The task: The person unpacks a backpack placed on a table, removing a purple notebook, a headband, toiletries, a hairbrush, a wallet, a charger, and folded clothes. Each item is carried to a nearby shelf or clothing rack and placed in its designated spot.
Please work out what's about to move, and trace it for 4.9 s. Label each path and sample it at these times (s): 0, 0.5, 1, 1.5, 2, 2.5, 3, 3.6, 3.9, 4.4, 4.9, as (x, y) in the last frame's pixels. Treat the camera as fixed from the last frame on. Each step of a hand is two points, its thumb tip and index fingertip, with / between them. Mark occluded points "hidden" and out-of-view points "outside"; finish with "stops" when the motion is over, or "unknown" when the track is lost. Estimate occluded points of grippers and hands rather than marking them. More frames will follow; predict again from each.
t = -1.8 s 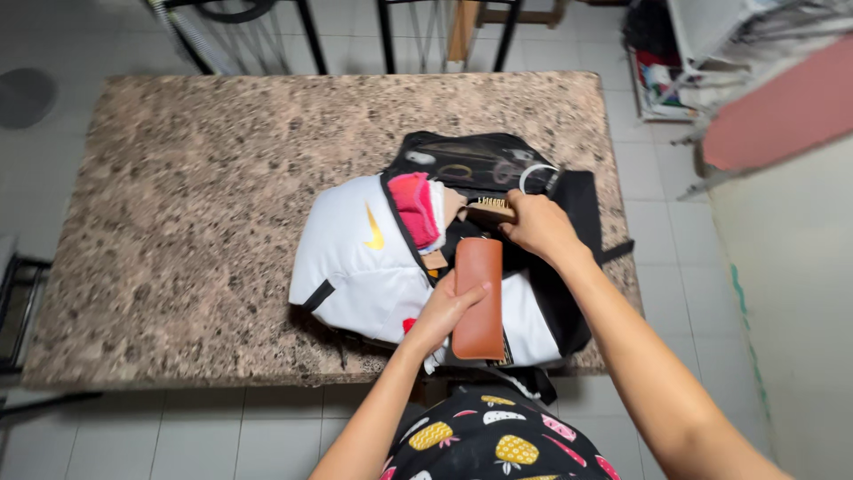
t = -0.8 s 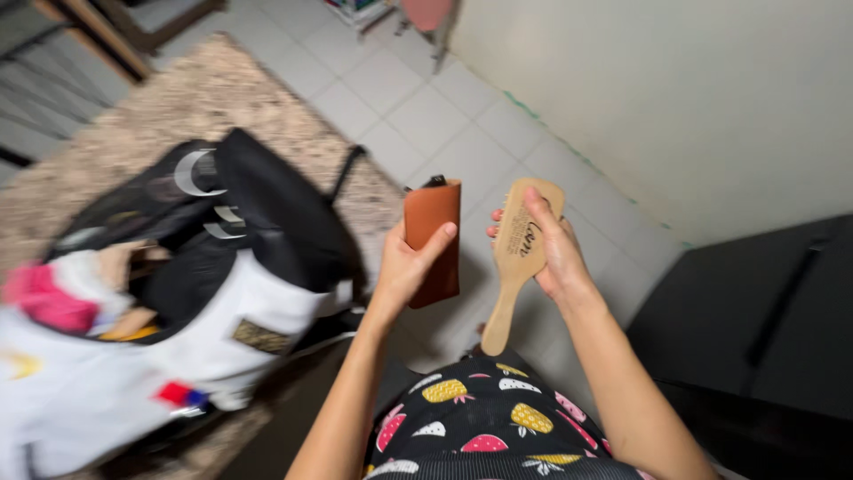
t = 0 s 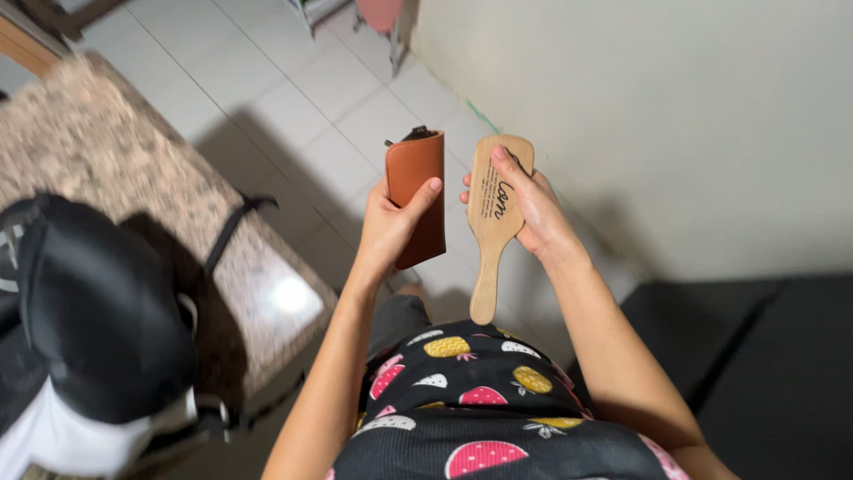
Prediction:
brown leather glasses case: (416, 199) (328, 19) outside outside outside outside outside outside outside outside outside
wooden hairbrush: (494, 217) (406, 34) outside outside outside outside outside outside outside stops
left hand: (437, 181)/(431, 172) outside outside outside outside outside outside outside outside outside outside
right hand: (502, 148)/(478, 160) outside outside outside outside outside outside outside outside outside outside

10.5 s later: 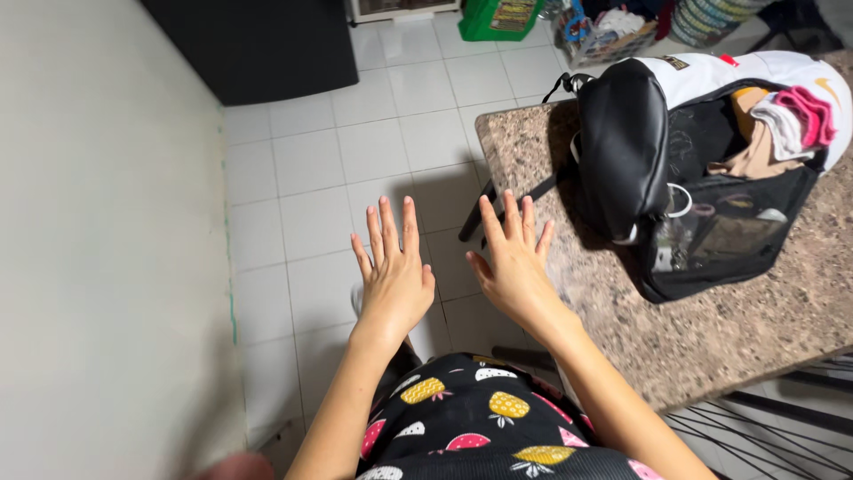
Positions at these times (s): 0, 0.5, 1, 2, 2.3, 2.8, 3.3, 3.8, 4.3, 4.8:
white chargers with cables: (676, 203) (676, 203) (676, 203) (676, 203) (676, 203) (676, 203) (651, 187) (707, 118) (739, 83) (718, 100)
white and black backpack: (706, 167) (706, 167) (706, 167) (706, 167) (706, 167) (679, 166) (668, 180) (657, 192) (656, 213) (656, 213)
left hand: (424, 269)/(404, 201) (396, 63)/outside outside outside outside (687, 63)/(692, 79) (697, 62)/(696, 85) (716, 69)/(753, 93) (743, 57)/(740, 65) (751, 57)/(747, 67)
right hand: (471, 257)/(487, 202) (438, 70)/(468, 28) outside (670, 16)/(702, 41) (660, 62)/(642, 82) (681, 74)/(669, 85) (644, 156)/(681, 178) (697, 82)/(700, 87) (748, 43)/(759, 59) (705, 86)/(718, 98)

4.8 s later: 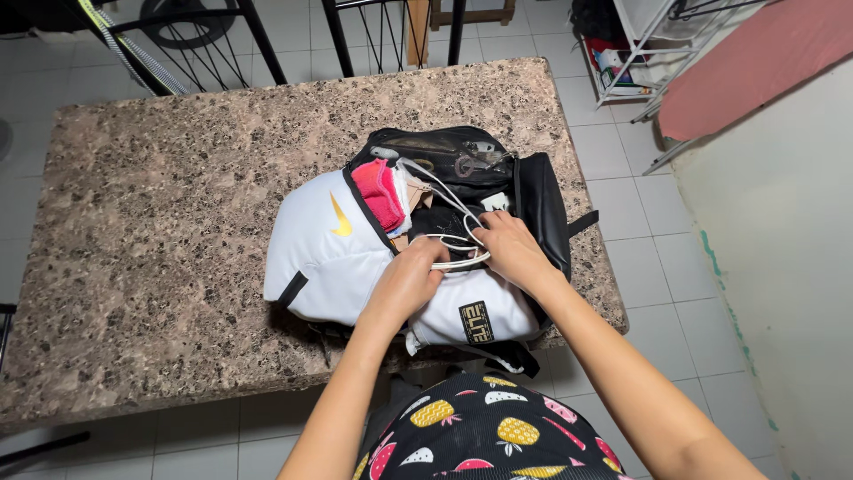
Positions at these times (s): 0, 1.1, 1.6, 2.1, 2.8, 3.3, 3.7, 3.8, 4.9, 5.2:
white chargers with cables: (467, 237) (467, 199) (474, 203) (517, 287) outside outside outside outside outside outside
left hand: (436, 271)/(442, 259) (461, 160)/(463, 197) (484, 93)/(503, 122) (532, 103)/(541, 115) outside outside outside outside outside outside
right hand: (483, 253)/(474, 235) (457, 241)/(451, 203) (468, 196)/(448, 198) (496, 273)/(465, 302) (836, 410)/(808, 404) outside outside outside outside outside

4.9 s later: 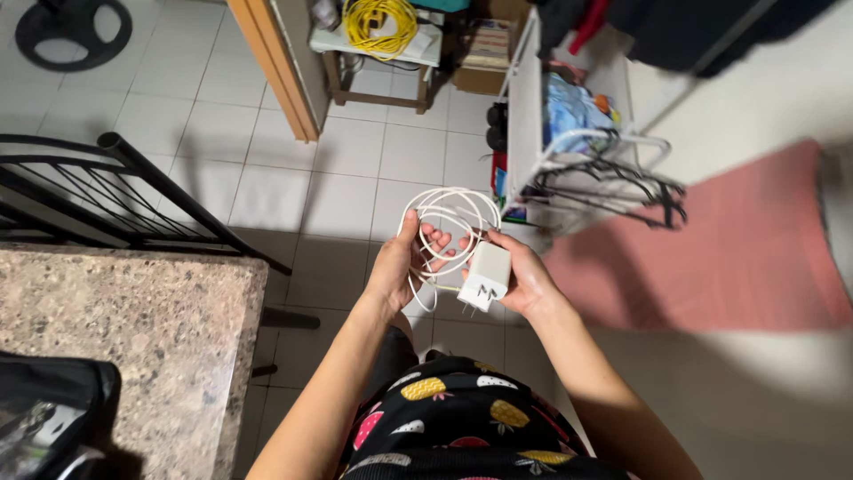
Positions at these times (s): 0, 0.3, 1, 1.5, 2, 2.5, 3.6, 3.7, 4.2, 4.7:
white chargers with cables: (469, 256) (438, 131) outside outside outside outside outside outside outside hidden
left hand: (408, 212)/(427, 232) (386, 95)/(401, 115) outside outside outside outside outside outside outside outside
right hand: (490, 230)/(470, 234) (464, 122)/(450, 123) outside outside outside outside outside outside outside outside

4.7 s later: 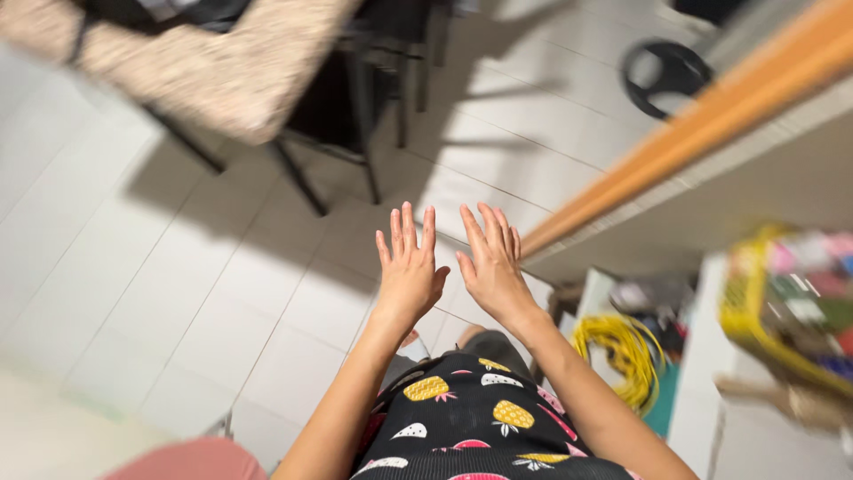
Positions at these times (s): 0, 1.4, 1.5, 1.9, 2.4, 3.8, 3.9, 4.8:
white and black backpack: (173, 13) (173, 13) (173, 13) (173, 13) (173, 13) outside outside outside
left hand: (446, 271)/(426, 209) outside outside outside outside outside outside outside
right hand: (460, 256)/(465, 209) outside outside outside outside outside outside outside/(169, 21)

